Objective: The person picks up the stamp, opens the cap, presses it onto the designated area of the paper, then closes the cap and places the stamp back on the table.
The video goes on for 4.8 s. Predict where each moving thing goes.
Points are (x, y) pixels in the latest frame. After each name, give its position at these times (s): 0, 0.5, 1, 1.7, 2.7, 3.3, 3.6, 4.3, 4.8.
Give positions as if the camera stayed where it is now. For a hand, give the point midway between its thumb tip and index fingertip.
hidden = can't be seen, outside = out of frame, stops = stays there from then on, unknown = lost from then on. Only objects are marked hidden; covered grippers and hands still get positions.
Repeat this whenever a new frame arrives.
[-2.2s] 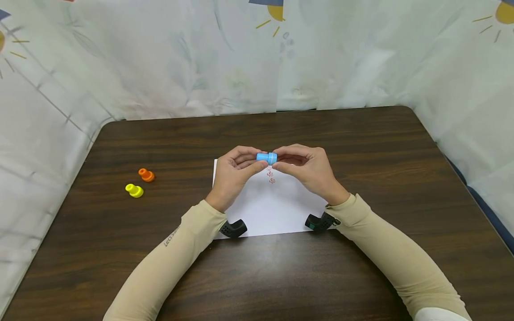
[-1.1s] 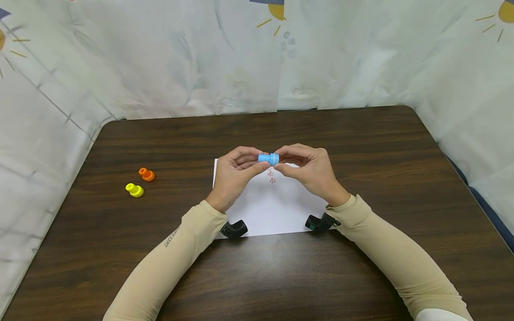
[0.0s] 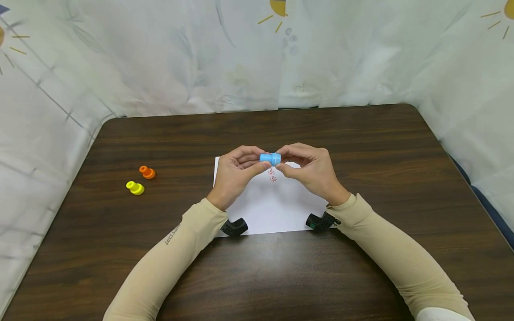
blue stamp: (269, 158) (268, 158) (267, 157) (266, 156) (262, 156) (269, 163) (272, 166) (273, 174) (273, 178)
blue stamp cap: (279, 159) (278, 159) (278, 157) (279, 157) (282, 156) (288, 151) stops
left hand: (259, 159) (258, 158) (257, 157) (255, 156) (253, 157) (261, 165) (264, 168) (266, 177) (268, 180)
right hand: (269, 163) (269, 162) (269, 161) (271, 160) (276, 159) (281, 153) stops

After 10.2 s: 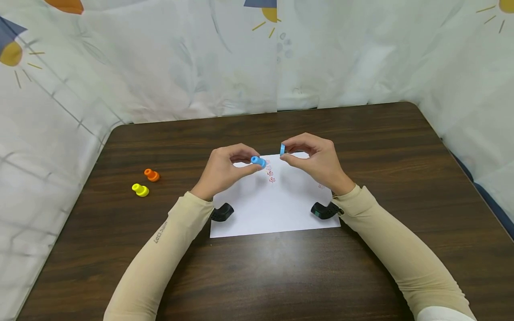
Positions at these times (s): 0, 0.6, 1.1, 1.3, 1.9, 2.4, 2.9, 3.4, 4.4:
blue stamp cap: (283, 150) (279, 154) (274, 158) (273, 159) (270, 164) stops
right hand: (276, 153) (273, 157) (268, 162) (266, 163) (262, 168) stops

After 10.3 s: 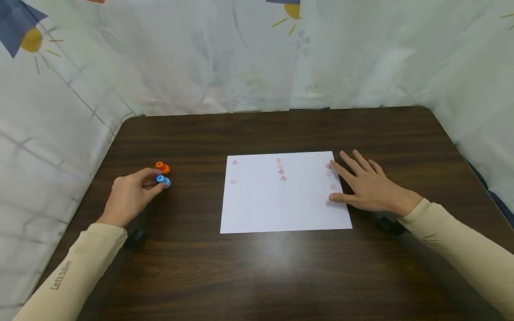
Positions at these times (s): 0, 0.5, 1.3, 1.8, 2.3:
left hand: (152, 180) (146, 177) (148, 165) (151, 166) (151, 167)

